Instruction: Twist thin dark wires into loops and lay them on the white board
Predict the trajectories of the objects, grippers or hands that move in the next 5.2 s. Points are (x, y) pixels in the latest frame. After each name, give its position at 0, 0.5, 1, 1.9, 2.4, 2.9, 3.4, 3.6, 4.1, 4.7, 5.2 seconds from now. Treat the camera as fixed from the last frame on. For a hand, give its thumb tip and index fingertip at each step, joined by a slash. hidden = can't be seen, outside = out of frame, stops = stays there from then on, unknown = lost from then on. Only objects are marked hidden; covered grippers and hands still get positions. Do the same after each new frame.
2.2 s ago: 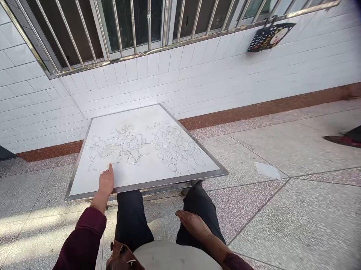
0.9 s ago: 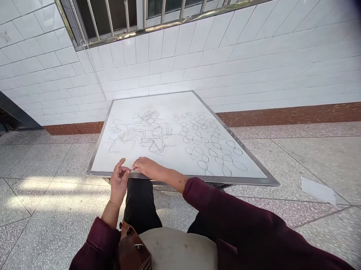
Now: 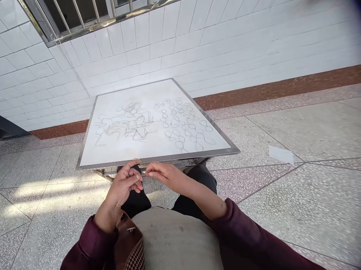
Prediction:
thin dark wire: (143, 175) (149, 178) (153, 177) (154, 182) (151, 183) (154, 181) (154, 183) (156, 185) (152, 180) (155, 183) (153, 184)
left hand: (143, 174)/(140, 161) (149, 183)/(148, 165) (146, 181)/(141, 160) (150, 182)/(134, 158) (148, 185)/(151, 175) (147, 186)/(153, 174) (148, 185)/(157, 170) (148, 183)/(159, 170) (155, 189)/(171, 181) (154, 194)/(173, 191) (156, 196)/(175, 191)
right hand: (150, 172)/(147, 176) (153, 175)/(154, 181) (158, 173)/(159, 180) (155, 174)/(150, 179) (153, 186)/(152, 191) (154, 180)/(154, 180) (155, 177)/(157, 178) (155, 178)/(156, 179) (157, 179)/(155, 181) (155, 178)/(157, 183) (156, 179)/(153, 183)

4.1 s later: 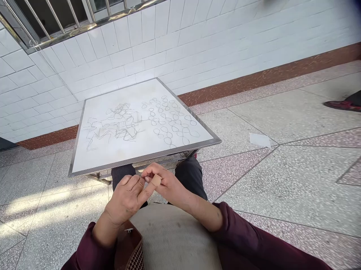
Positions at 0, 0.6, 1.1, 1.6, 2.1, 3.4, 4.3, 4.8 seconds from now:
thin dark wire: (142, 178) (144, 181) (143, 181) (143, 174) (138, 176) (134, 184) (135, 179) (140, 182)
left hand: (145, 187)/(157, 177) (145, 192)/(160, 186) (146, 194)/(163, 186) (134, 176)/(130, 160) (129, 173)/(120, 158) (131, 178)/(117, 161) (132, 178)/(131, 161) (136, 183)/(140, 169)
right hand: (146, 177)/(144, 179) (144, 175)/(146, 181) (146, 177)/(143, 181) (148, 171)/(147, 170) (144, 178)/(142, 182) (144, 194)/(135, 195) (143, 186)/(134, 176) (141, 182)/(139, 178)

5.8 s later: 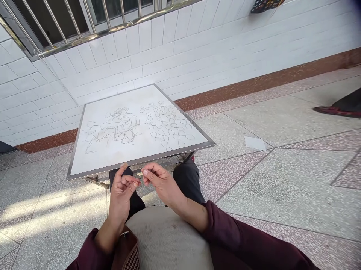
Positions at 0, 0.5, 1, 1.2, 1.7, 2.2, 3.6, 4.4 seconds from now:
thin dark wire: (140, 178) (147, 181) (151, 192) (152, 196) (147, 198) (146, 196) (148, 201) (152, 207)
left hand: (136, 180)/(125, 164) (146, 185)/(141, 171) (151, 193)/(142, 171) (152, 198)/(142, 173) (146, 197)/(137, 176) (145, 194)/(139, 175) (150, 199)/(143, 177) (153, 204)/(148, 180)
right hand: (143, 170)/(143, 172) (148, 171)/(148, 172) (153, 183)/(152, 186) (154, 188)/(153, 192) (149, 192)/(149, 198) (147, 190)/(147, 196) (150, 193)/(147, 200) (153, 198)/(149, 206)

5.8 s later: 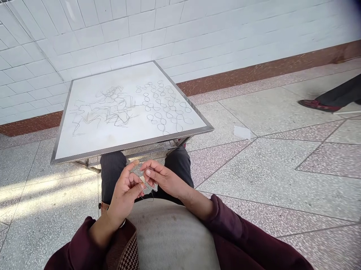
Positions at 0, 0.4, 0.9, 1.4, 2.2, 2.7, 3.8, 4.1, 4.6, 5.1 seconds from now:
thin dark wire: (147, 184) (146, 187) (145, 186) (140, 182) (131, 175) (133, 173) (134, 173) (134, 173) (134, 171) (139, 170)
left hand: (145, 182)/(137, 162) (146, 184)/(140, 162) (145, 184)/(140, 163) (136, 175)/(129, 158) (129, 166)/(122, 157) (130, 165)/(121, 155) (131, 167)/(123, 156) (130, 167)/(122, 156) (130, 167)/(123, 155) (140, 173)/(135, 159)
right hand: (146, 170)/(142, 171) (144, 174)/(142, 180) (143, 175)/(143, 180) (144, 176)/(140, 171) (136, 176)/(132, 178) (138, 176)/(135, 179) (142, 174)/(141, 176) (143, 173)/(143, 176) (140, 175)/(139, 174) (142, 167)/(141, 166)

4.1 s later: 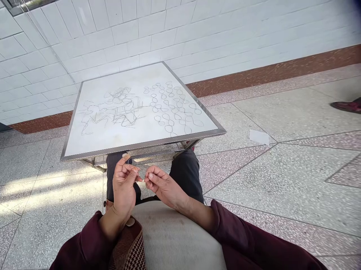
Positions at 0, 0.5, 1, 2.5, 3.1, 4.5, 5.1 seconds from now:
thin dark wire: (140, 173) (139, 171) (144, 171) (146, 159) (148, 154) (147, 95) (147, 87)
left hand: (137, 167)/(129, 155) (136, 167)/(129, 155) (146, 174)/(141, 159) (130, 165)/(134, 162) (139, 171)/(138, 162) (124, 165)/(127, 161) (124, 165)/(127, 160)
right hand: (149, 174)/(149, 176) (146, 175)/(145, 175) (148, 167)/(147, 167) (154, 154)/(154, 156) (155, 143)/(155, 146) (147, 95)/(148, 94) (141, 123)/(138, 126)

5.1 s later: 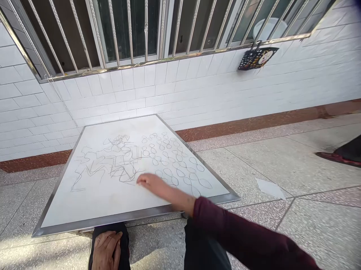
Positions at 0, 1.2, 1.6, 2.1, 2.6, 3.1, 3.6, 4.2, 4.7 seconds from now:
thin dark wire: hidden hidden hidden (126, 177) (120, 182) (107, 191) (105, 193) stops
left hand: (117, 243)/(121, 234) (98, 245)/(104, 238) (94, 248)/(100, 241) (80, 264)/(87, 253) (76, 263)/(81, 250) (81, 264)/(87, 251) (74, 207)/(75, 196) (71, 189)/(65, 186) (68, 192)/(63, 189)
right hand: (140, 181)/(137, 183) (132, 209)/(129, 209) (132, 205)/(130, 204) (130, 185)/(129, 185) (126, 191)/(124, 192) (118, 196)/(116, 197) (132, 183)/(130, 182) stops

